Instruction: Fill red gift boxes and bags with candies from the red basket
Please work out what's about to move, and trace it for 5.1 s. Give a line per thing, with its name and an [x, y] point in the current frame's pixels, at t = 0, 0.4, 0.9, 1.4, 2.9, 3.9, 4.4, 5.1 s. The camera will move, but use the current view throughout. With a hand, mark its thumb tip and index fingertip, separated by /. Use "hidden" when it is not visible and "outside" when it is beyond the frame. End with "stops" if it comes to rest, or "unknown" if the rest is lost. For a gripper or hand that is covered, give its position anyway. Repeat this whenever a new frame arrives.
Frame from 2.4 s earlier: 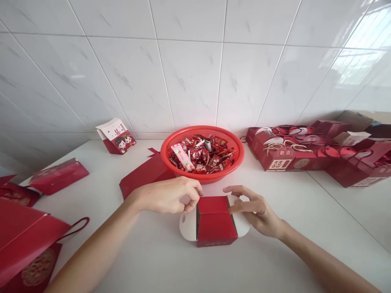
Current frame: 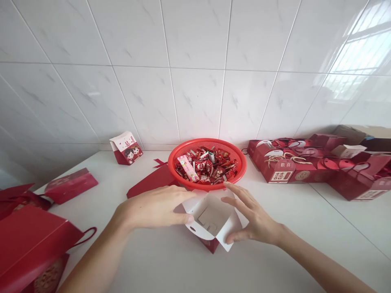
handful of red and white candy packets: hidden hidden hidden [210, 154] [211, 151] [220, 155] [223, 152] [225, 150]
right hand: [226, 243]/[221, 199] [225, 171]/[222, 166] [213, 156]/[213, 156] [215, 157]/[213, 147] [215, 153]/[211, 151] [215, 154]/[215, 147] [217, 149]/[217, 149] [218, 150]/[220, 150]

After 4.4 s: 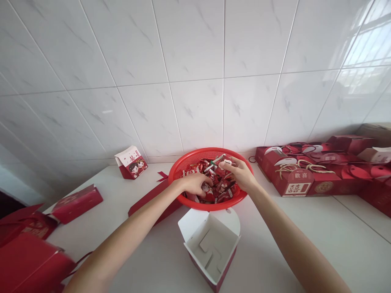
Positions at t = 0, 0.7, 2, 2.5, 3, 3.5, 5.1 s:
left hand: [203, 196]/[213, 188] [202, 193]/[210, 184] [213, 183]/[214, 178] [210, 183]/[212, 180] [211, 182]/[208, 180] [211, 168]/[212, 169] [219, 172]/[222, 172]
right hand: [219, 163]/[220, 163] [220, 165]/[223, 164] [220, 161]/[225, 165] [225, 157]/[228, 166] [225, 157]/[229, 165] [226, 156]/[229, 163] [226, 158]/[228, 161]

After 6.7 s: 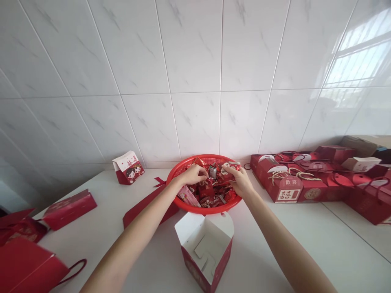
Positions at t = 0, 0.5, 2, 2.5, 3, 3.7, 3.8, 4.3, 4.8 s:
small red gift box with white interior: [206, 250] [206, 250] [206, 250] [207, 255] [206, 256] [208, 263] [203, 267] [206, 274] [207, 271]
handful of red and white candy packets: [229, 170] [228, 169] [227, 189] [215, 206] [215, 197] [210, 265] [210, 265] [210, 265] hidden
red wrapped candies: [205, 177] [207, 170] [208, 257] [208, 257] [208, 257] hidden hidden hidden hidden
left hand: [209, 180]/[207, 182] [207, 166]/[210, 167] [203, 221]/[215, 215] [187, 248]/[196, 227] [186, 254]/[199, 223] [186, 275]/[197, 238] [188, 280]/[197, 244] outside/[199, 250] [201, 265]/[198, 243]
right hand: [222, 165]/[224, 168] [222, 164]/[223, 166] [207, 200]/[214, 194] [198, 214]/[201, 220] [199, 208]/[205, 208] [212, 223]/[211, 216] [219, 241]/[213, 224] [226, 255]/[234, 232] [225, 245]/[225, 236]

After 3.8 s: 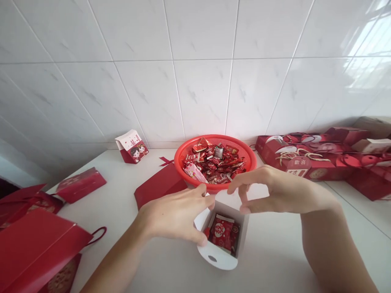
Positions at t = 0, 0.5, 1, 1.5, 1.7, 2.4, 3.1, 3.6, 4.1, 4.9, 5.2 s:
small red gift box with white interior: [222, 234] [224, 238] [224, 234] [222, 246] [226, 249] [244, 214] [362, 185] stops
red gift bag with window: [159, 183] [159, 183] [159, 183] [159, 183] [159, 183] [159, 183] [159, 183] [159, 183] [159, 183] [160, 203] [201, 252]
left hand: [205, 243]/[209, 214] [224, 260]/[214, 219] [215, 232]/[211, 214] [213, 236]/[213, 222] [218, 260]/[216, 227] [236, 224]/[240, 218] [217, 202]/[221, 185] [166, 164]/[166, 154] unknown
right hand: [238, 212]/[229, 197] [239, 224]/[245, 205] [238, 215]/[237, 208] [234, 266]/[240, 243] [235, 279]/[236, 236] [237, 221]/[236, 207] [352, 183]/[380, 179] unknown

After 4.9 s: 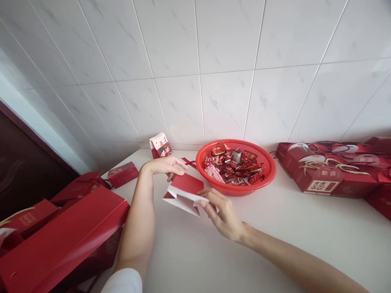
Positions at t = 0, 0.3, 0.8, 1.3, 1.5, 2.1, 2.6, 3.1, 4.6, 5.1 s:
red gift bag with window: [185, 194] [221, 236] [242, 212] [239, 214] stops
left hand: [188, 175]/[189, 170] [202, 163]/[205, 164] [231, 184]/[234, 185] [237, 177]/[239, 174] [238, 184]/[241, 174] [233, 178]/[238, 175] [241, 166]/[246, 155] [238, 154]/[240, 148] [243, 155]/[241, 152] [248, 158]/[244, 154]
right hand: [202, 202]/[198, 206] [226, 176]/[236, 190] [256, 191]/[262, 199] [260, 152]/[256, 158] [252, 152]/[250, 157] [249, 155]/[249, 156] [241, 158]/[246, 151] [244, 163]/[245, 153] [257, 145]/[262, 150] [247, 156]/[252, 151]

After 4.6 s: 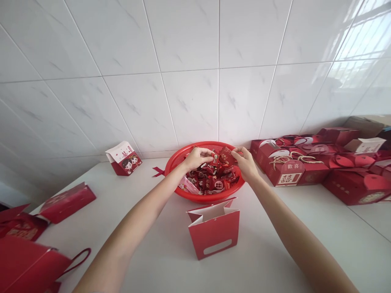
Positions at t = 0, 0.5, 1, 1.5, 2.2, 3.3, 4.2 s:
left hand: [216, 160]/[215, 156] [220, 163]/[218, 158] [222, 163]/[218, 159] [222, 161]/[217, 159] [222, 189]/[221, 185] [218, 191]/[219, 183] [227, 191]/[235, 180]
right hand: [228, 149]/[234, 153] [219, 162]/[225, 155] [220, 163]/[225, 155] [221, 161]/[224, 153] [226, 156]/[229, 150] stops

